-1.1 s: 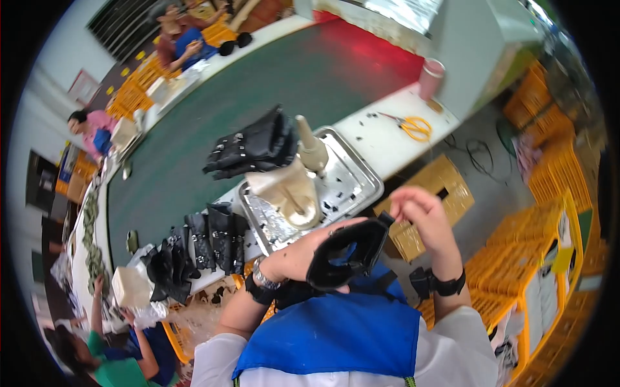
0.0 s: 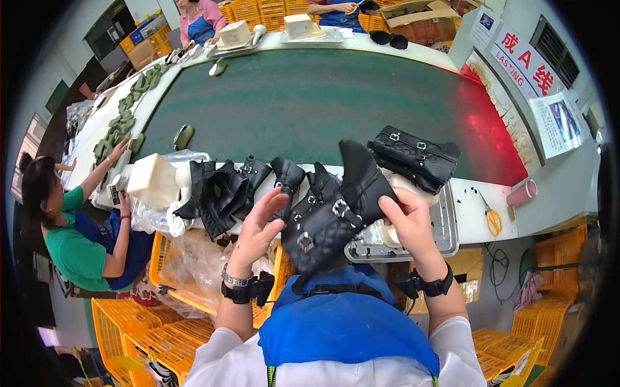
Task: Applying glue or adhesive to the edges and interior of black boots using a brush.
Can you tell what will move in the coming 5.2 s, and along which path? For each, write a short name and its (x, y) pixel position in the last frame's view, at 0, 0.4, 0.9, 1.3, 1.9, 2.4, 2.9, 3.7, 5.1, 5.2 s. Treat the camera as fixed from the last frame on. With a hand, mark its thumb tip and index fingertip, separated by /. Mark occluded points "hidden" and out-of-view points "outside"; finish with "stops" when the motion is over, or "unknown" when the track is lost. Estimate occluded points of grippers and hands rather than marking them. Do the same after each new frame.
black buckled boot upper: (337, 213) (324, 191) (314, 196) (345, 202) (340, 209) (369, 234) (372, 237) (374, 216) (367, 192) (368, 192)
wooden-handled glue brush: (408, 220) (408, 220) (408, 220) (405, 220) (419, 231) (435, 222) (423, 222) (415, 208) (410, 228) (412, 226)
left hand: (285, 223)/(278, 188) (334, 238)/(317, 180) (320, 229)/(308, 193) (342, 239)/(340, 200) (331, 227)/(342, 206) (353, 253)/(370, 232) (354, 258)/(375, 234) (357, 242)/(368, 196) (348, 211)/(359, 178) (348, 212)/(360, 179)
right hand: (380, 198)/(378, 208) (314, 235)/(316, 229) (416, 227)/(418, 220) (402, 222)/(409, 219) (421, 227)/(421, 228) (445, 217)/(438, 217) (417, 223)/(418, 218) (412, 204)/(413, 212) (401, 229)/(399, 229) (403, 226)/(401, 226)

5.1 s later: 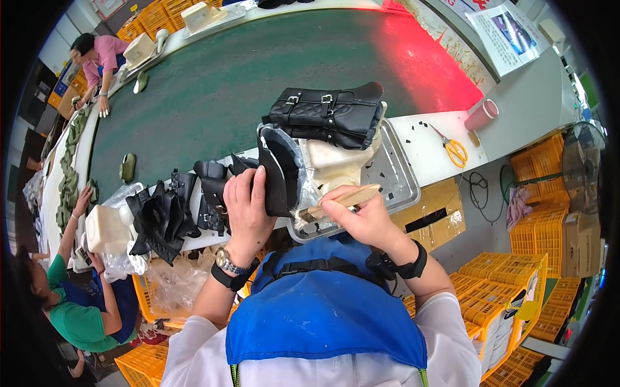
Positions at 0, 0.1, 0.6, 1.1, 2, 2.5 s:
black buckled boot upper: (279, 174) (281, 174) (287, 188) (273, 214) (287, 225) (292, 228)
wooden-handled glue brush: (337, 202) (340, 199) (340, 178) (366, 133) (319, 166) (309, 164)
left hand: (270, 199)/(257, 165) (271, 199)/(259, 166) (280, 221)/(272, 177) (237, 201)/(264, 188) (253, 228)/(287, 197) (264, 232)/(294, 206)
right hand: (325, 209)/(323, 208) (328, 203)/(326, 203) (331, 180)/(334, 176) (369, 123)/(359, 129) (308, 172)/(323, 173) (299, 173)/(307, 172)

